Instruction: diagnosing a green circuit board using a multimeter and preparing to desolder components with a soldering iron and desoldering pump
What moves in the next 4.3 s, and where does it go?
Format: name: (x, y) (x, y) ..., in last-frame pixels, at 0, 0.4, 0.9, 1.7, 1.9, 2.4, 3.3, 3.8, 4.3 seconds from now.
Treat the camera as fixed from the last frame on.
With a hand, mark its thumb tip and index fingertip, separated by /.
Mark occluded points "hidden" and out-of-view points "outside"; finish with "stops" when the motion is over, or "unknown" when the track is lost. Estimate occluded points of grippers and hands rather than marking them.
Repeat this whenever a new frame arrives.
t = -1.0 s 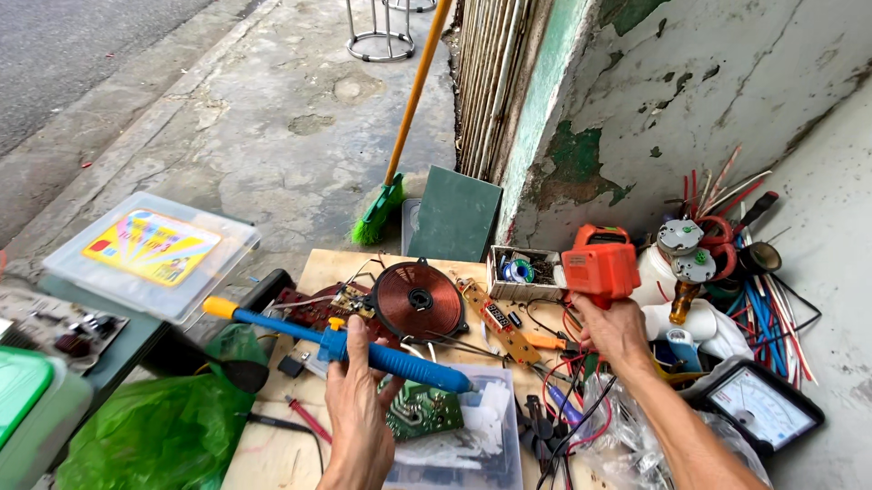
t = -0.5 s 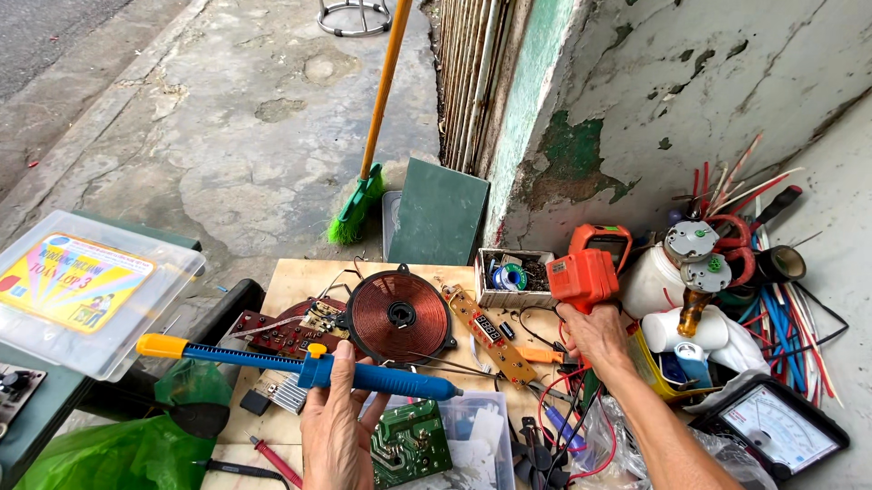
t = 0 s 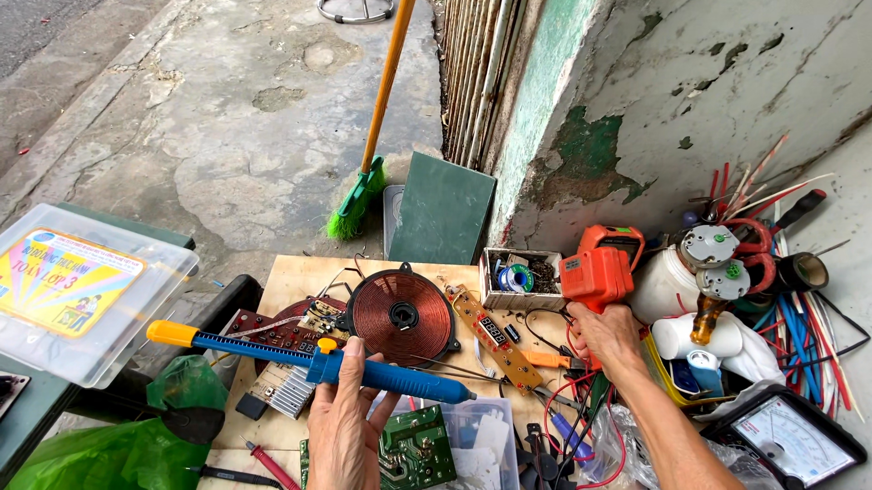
blue and yellow desoldering pump: (313, 363) (312, 362) (309, 364) (299, 364) (279, 372) (241, 432) (221, 479) (246, 459) (253, 455)
orange soldering gun: (595, 280) (595, 280) (594, 282) (605, 283) (621, 287) outside outside outside outside
left hand: (351, 344)/(349, 343) (350, 343)/(349, 344) (348, 345)/(348, 347) (346, 351)/(350, 346) (339, 364)/(336, 357) (306, 417)/(291, 426) (252, 439)/(285, 437) (281, 422)/(310, 417) (295, 414)/(310, 434)
right hand: (572, 308)/(575, 322) (570, 307)/(572, 321) (570, 310)/(571, 324) (580, 308)/(582, 333) (588, 317)/(590, 337) outside outside outside outside

